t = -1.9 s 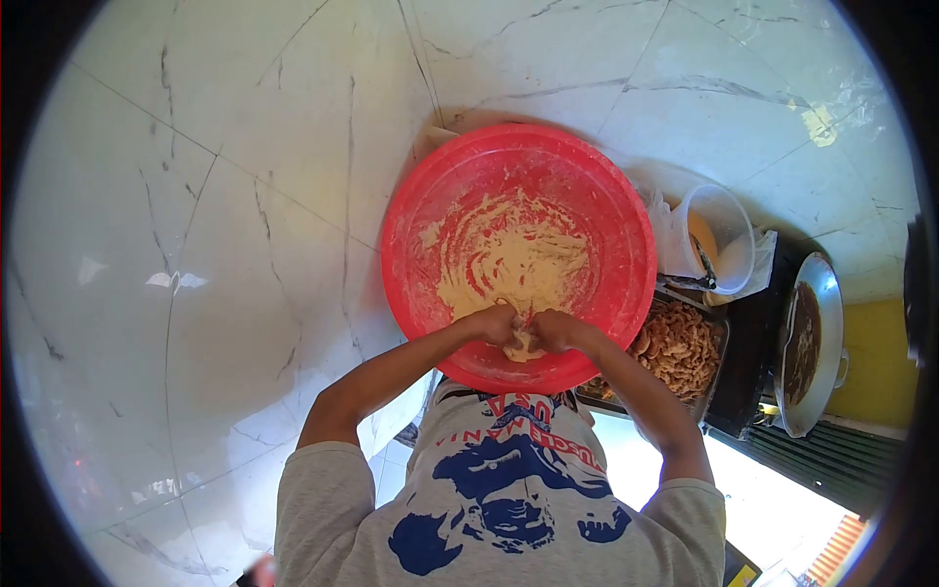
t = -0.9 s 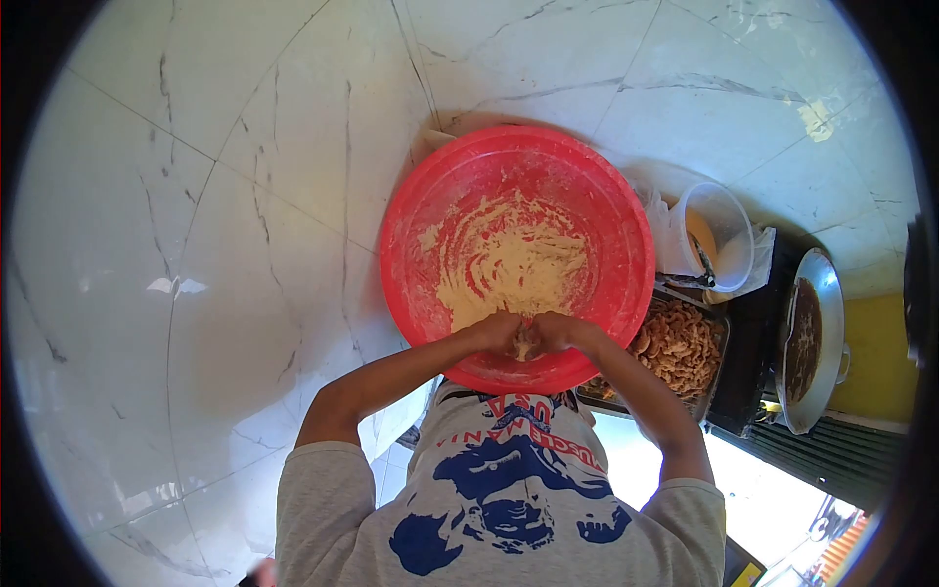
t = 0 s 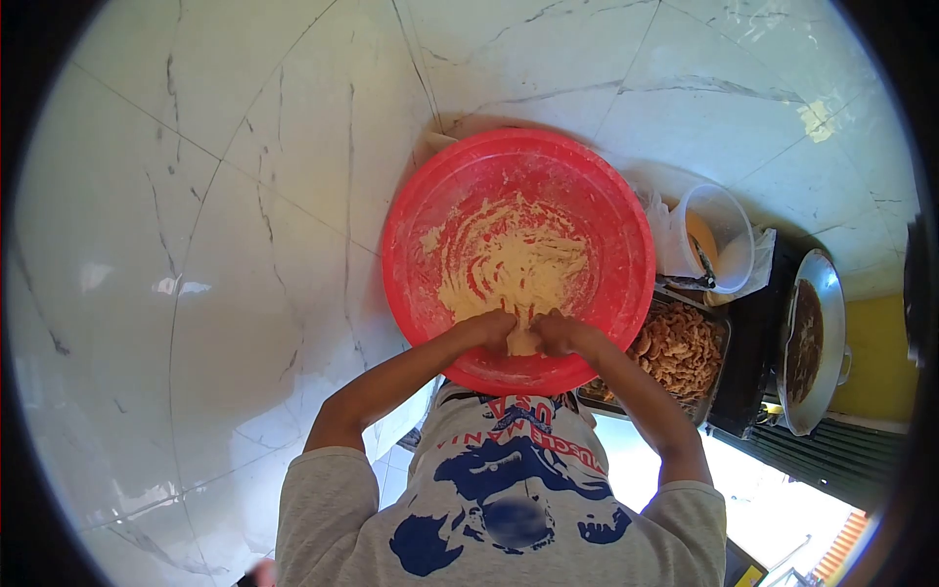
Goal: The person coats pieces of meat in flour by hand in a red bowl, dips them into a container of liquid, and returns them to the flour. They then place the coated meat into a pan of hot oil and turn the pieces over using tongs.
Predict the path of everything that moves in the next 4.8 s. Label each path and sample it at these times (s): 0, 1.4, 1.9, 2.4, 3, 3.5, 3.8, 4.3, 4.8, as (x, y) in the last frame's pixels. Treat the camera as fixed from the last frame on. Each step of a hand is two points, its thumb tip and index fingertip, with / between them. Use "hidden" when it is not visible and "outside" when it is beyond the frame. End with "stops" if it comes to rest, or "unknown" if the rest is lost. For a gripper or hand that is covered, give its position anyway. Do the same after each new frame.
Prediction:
flour-coated meat piece: (521, 338) (525, 344) (525, 340) (523, 331) (523, 339) (527, 299) (533, 282) (557, 259) (559, 255)
left hand: (504, 351)/(510, 331) (514, 355)/(517, 344) (511, 351)/(518, 341) (498, 349)/(503, 337) (517, 352)/(519, 339) (525, 312)/(521, 307) (529, 295)/(527, 288) (488, 253)/(486, 256) (490, 249)/(468, 260)
right hand: (539, 354)/(532, 334) (537, 356)/(536, 344) (532, 357)/(540, 347) (540, 347)/(535, 325) (536, 356)/(534, 343) (536, 306)/(537, 295) (541, 279)/(545, 276) (565, 252)/(565, 251) (551, 247)/(550, 258)

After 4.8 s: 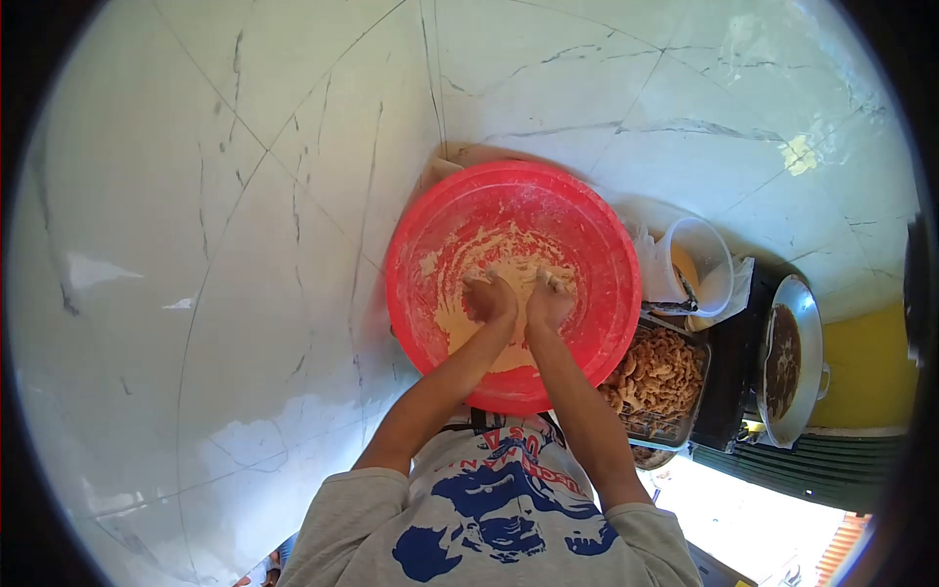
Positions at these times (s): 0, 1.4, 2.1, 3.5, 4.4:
flour-coated meat piece: (552, 280) (546, 293) (765, 386) hidden hidden
left hand: (487, 273)/(464, 283) (484, 277)/(492, 284) (549, 332)/(544, 325) (619, 344)/(596, 335) (625, 336)/(593, 331)
right hand: (544, 273)/(542, 283) (561, 293)/(555, 296) (768, 397)/(774, 392) (752, 456)/(753, 457) (745, 439)/(740, 438)

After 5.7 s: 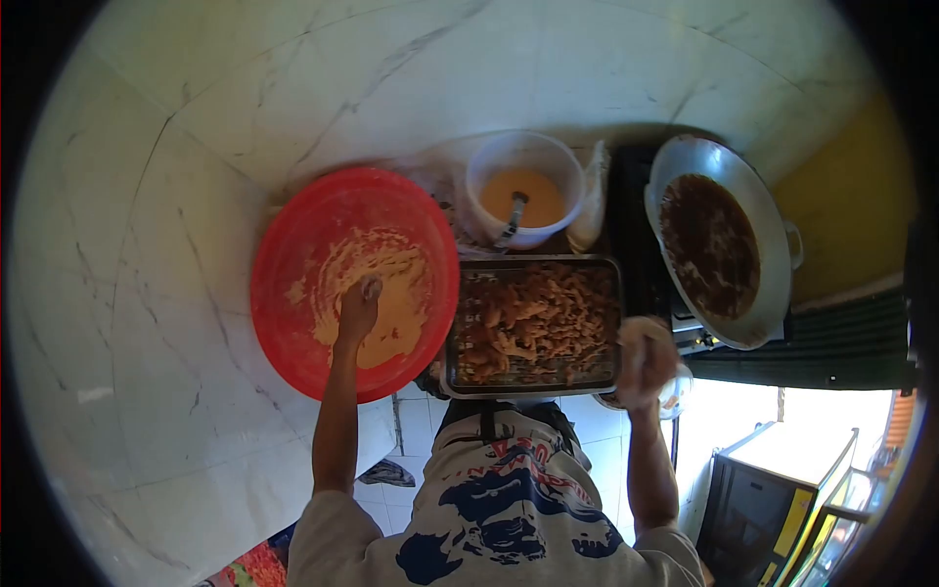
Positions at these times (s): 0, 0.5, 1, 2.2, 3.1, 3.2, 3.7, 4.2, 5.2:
flour-coated meat piece: hidden hidden (391, 258) (397, 270) (375, 244) (386, 239) (378, 249) (590, 251) (704, 255)
left hand: (380, 283)/(379, 281) (403, 258)/(401, 246) (393, 264)/(388, 250) (396, 283)/(395, 271) (359, 258)/(362, 257) (350, 258)/(355, 256) (361, 266)/(367, 266) (391, 305)/(389, 303) (391, 315)/(379, 314)
right hand: (632, 329)/(631, 329) (412, 276)/(411, 264) (413, 274)/(414, 259) (405, 271)/(406, 259) (390, 229)/(397, 223) (395, 226)/(403, 219) (379, 238)/(389, 226) (594, 257)/(601, 238) (708, 251)/(707, 241)

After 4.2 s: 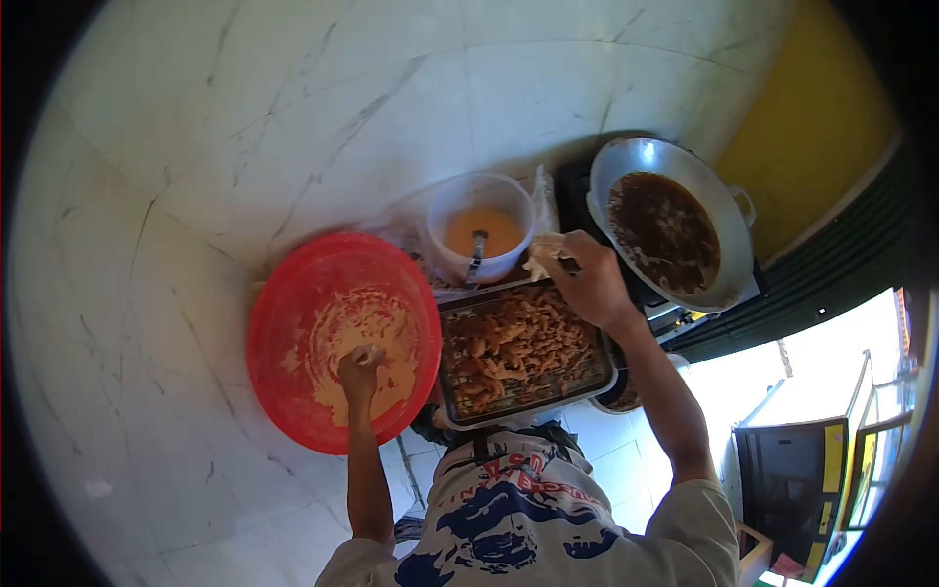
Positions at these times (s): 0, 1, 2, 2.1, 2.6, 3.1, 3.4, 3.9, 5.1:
flour-coated meat piece: (543, 255) (656, 239) hidden hidden hidden hidden hidden hidden hidden
flour-coated meat piece: hidden hidden (364, 329) (372, 328) (390, 316) (451, 299) (533, 269) (679, 211) (661, 251)
left hand: (383, 351)/(381, 350) (384, 363)/(373, 364) (367, 327)/(358, 328) (371, 323)/(359, 323) (355, 314)/(353, 306) (402, 320)/(392, 311) (403, 322)/(394, 317) (385, 321)/(381, 322) (384, 324)/(379, 325)
right hand: (547, 259)/(550, 242) (658, 234)/(655, 226) (429, 322)/(421, 295) (413, 329)/(403, 293) (388, 327)/(387, 308) (451, 294)/(454, 279) (536, 268)/(540, 251) (683, 208)/(688, 196) (660, 243)/(661, 234)

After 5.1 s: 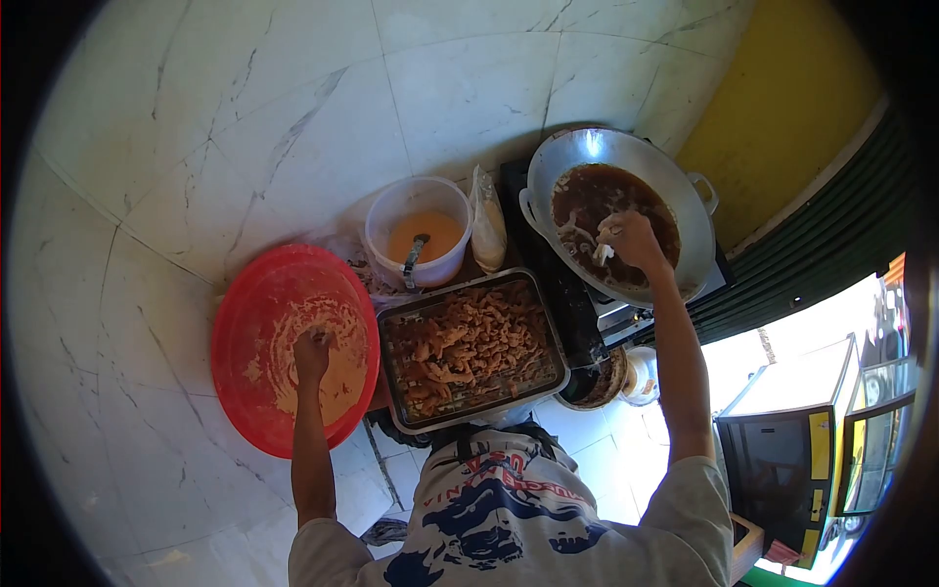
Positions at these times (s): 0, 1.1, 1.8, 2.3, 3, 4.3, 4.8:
flour-coated meat piece: hidden (309, 323) (296, 330) (320, 327) (296, 313) (659, 256) hidden
left hand: (329, 332)/(326, 334) (310, 326)/(301, 312) (295, 335)/(286, 315) (270, 328)/(278, 322) (281, 355)/(301, 345) (364, 371)/(352, 361) (366, 374)/(359, 364)
right hand: (603, 238)/(604, 228) (326, 337)/(319, 305) (309, 342)/(312, 329) (319, 332)/(324, 323) (298, 310)/(306, 307) (660, 249)/(667, 246) (620, 178)/(623, 169)

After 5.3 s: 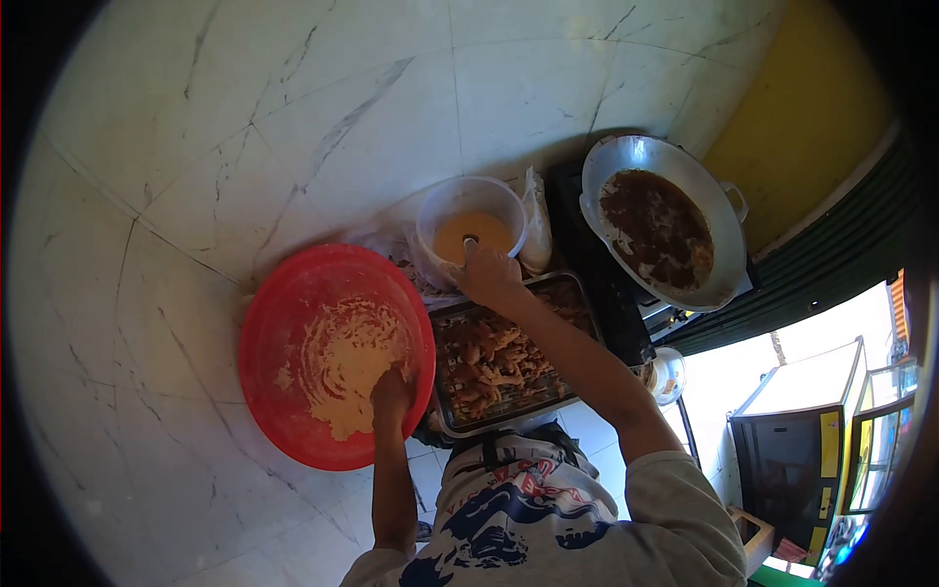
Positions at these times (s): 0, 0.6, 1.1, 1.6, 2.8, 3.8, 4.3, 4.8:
metal tongs with black grips: (469, 251) (527, 231) (586, 270) (701, 198) (689, 229) (693, 222) (711, 216) (703, 217)
left hand: (414, 370)/(399, 362) (417, 370)/(409, 369) (415, 365)/(410, 363) (416, 352)/(418, 351) (408, 368)/(410, 363) stops
right hand: (457, 267)/(474, 248) (547, 246)/(548, 250) (601, 299)/(579, 247) (713, 231)/(715, 219) (697, 249)/(708, 228) (709, 237)/(718, 216) (737, 232)/(735, 212) (725, 231)/(726, 211)

